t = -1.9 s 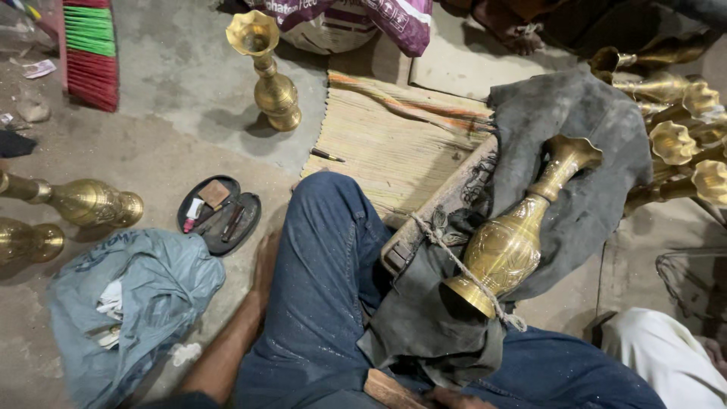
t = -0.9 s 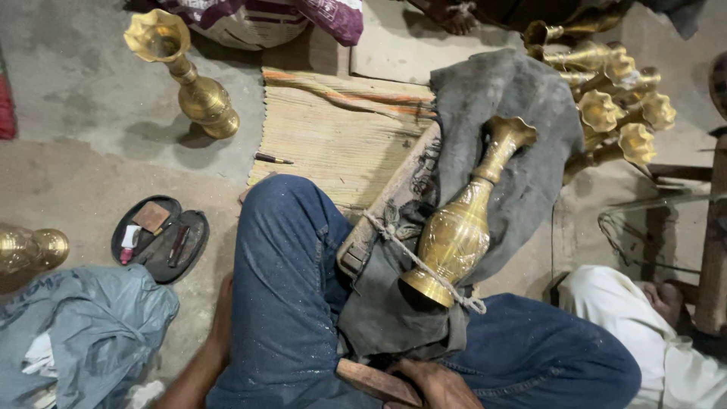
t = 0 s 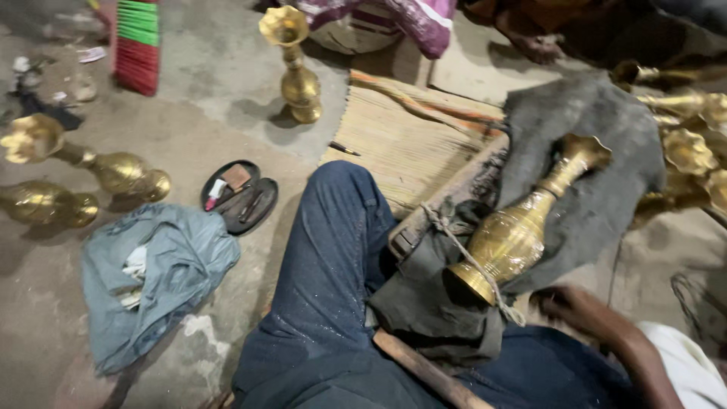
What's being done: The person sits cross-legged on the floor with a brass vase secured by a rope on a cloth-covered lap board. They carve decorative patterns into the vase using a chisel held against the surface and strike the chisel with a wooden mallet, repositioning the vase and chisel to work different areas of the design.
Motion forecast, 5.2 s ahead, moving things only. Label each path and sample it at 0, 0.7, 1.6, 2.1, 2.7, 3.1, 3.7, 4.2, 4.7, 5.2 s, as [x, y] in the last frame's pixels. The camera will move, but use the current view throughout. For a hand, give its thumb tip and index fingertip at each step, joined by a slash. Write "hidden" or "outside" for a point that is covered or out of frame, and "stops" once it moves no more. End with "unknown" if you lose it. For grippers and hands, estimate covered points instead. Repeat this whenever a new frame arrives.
rectangular grey sharpening stone: hidden hidden hidden [329, 128] [503, 174] [504, 176] [487, 183] [484, 181] [482, 173] [488, 178]
small thin steel chisel: hidden hidden hidden hidden [469, 177] [463, 173] [472, 192] [462, 197] [476, 187] [456, 186]
left hand: [246, 380]/[239, 364] [249, 330]/[234, 305] [330, 185]/[337, 161] [336, 145]/[314, 136] [503, 202]/[473, 169] [475, 187]/[469, 165] [462, 210]/[469, 192] [456, 207]/[460, 191] [467, 198]/[476, 182] [448, 197]/[455, 182]
right hand: [534, 308]/[525, 307] [477, 245]/[477, 242] [480, 217]/[484, 212] [550, 257]/[554, 251] [548, 173]/[553, 150] [493, 201]/[541, 152] [481, 206]/[508, 165] [466, 198]/[501, 157] [476, 202]/[509, 153] [463, 209]/[513, 152]

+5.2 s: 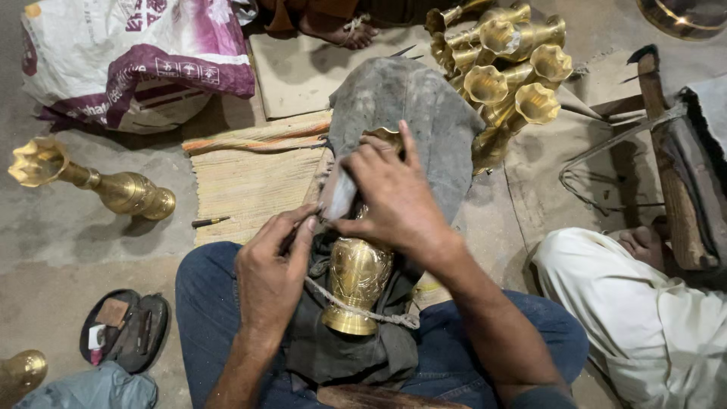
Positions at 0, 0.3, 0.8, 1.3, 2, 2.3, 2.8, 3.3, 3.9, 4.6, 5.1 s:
small thin steel chisel: [312, 214] [325, 213] [325, 211] [333, 198] hidden hidden hidden hidden hidden hidden [327, 196]
left hand: [309, 228]/[310, 210] [322, 231]/[320, 213] [316, 236]/[320, 204] [327, 225]/[330, 200] [321, 227]/[324, 201] [319, 228]/[320, 205] [321, 231]/[322, 205] [320, 231]/[319, 205] [322, 224]/[322, 200] [314, 231]/[314, 207] [321, 226]/[320, 204]

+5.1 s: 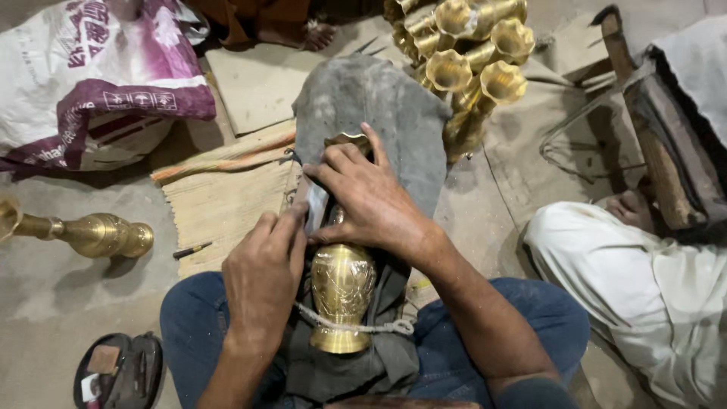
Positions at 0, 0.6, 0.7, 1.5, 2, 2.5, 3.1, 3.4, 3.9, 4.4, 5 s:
small thin steel chisel: [303, 208] [308, 212] [308, 212] [301, 238] hidden hidden hidden hidden [300, 240] [305, 219] [304, 213]
left hand: [301, 240]/[297, 218] [305, 245]/[302, 223] [307, 243]/[304, 218] [300, 247]/[297, 226] [305, 243]/[303, 219] [305, 244]/[298, 220] [300, 249]/[297, 231] [304, 240]/[293, 229] [306, 246]/[296, 231] [307, 245]/[300, 230] [305, 246]/[298, 236]

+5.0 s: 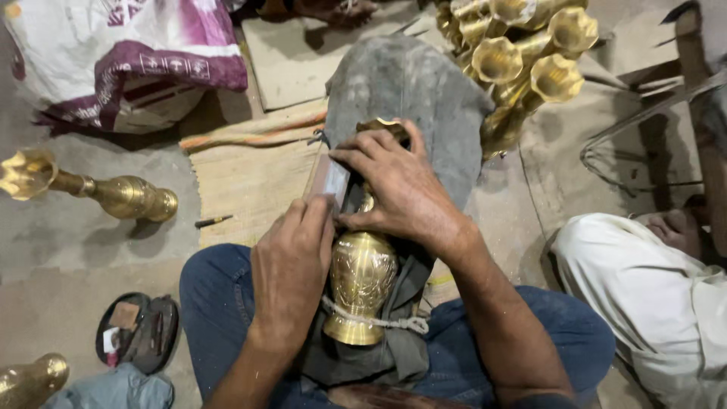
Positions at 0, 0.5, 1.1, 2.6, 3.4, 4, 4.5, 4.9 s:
small thin steel chisel: [328, 198] [325, 209] [322, 222] [322, 217] [328, 193] [325, 205] [324, 214] hidden
left hand: [325, 231]/[320, 220] [324, 230]/[317, 215] [325, 229]/[317, 212] [323, 226]/[315, 214] [327, 218]/[319, 205] [324, 220]/[317, 205] [320, 226]/[313, 210] [325, 225]/[320, 207]

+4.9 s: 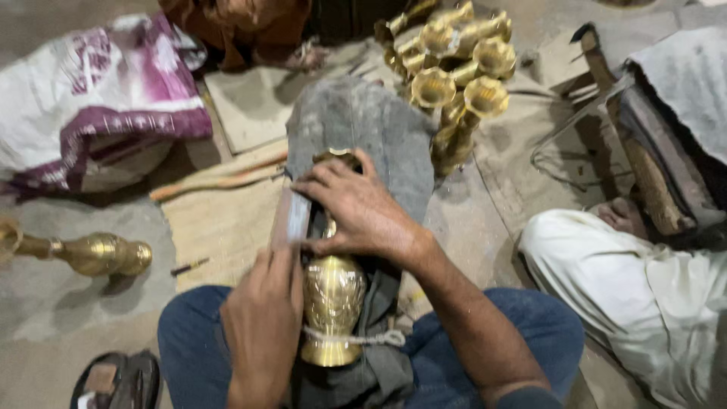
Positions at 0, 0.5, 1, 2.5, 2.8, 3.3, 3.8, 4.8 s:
small thin steel chisel: hidden hidden hidden [296, 246] [295, 246] [297, 217] [295, 244] [291, 243]

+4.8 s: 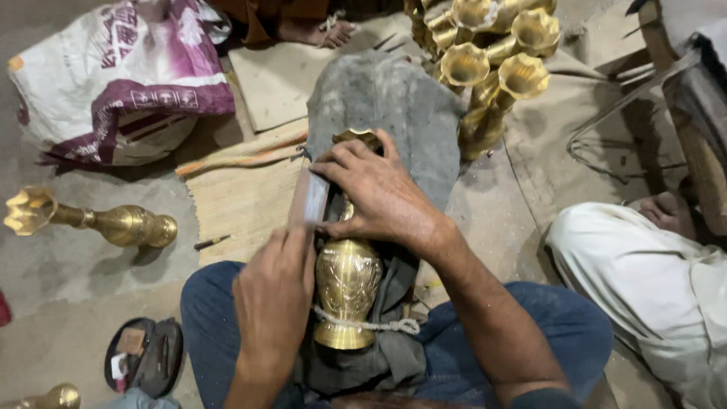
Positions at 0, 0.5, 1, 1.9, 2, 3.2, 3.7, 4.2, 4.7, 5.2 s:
small thin steel chisel: [308, 225] [308, 228] [309, 231] [309, 211] [310, 212] [309, 226] [309, 229] [313, 209] [307, 235] [312, 211]
left hand: [312, 231]/[307, 215] [313, 223]/[305, 212] [314, 225]/[308, 207] [307, 235]/[306, 213] [310, 236]/[309, 214] [308, 244]/[305, 220] [309, 241]/[307, 216] [310, 245]/[307, 224] [309, 242]/[301, 230] [313, 239]/[309, 217]

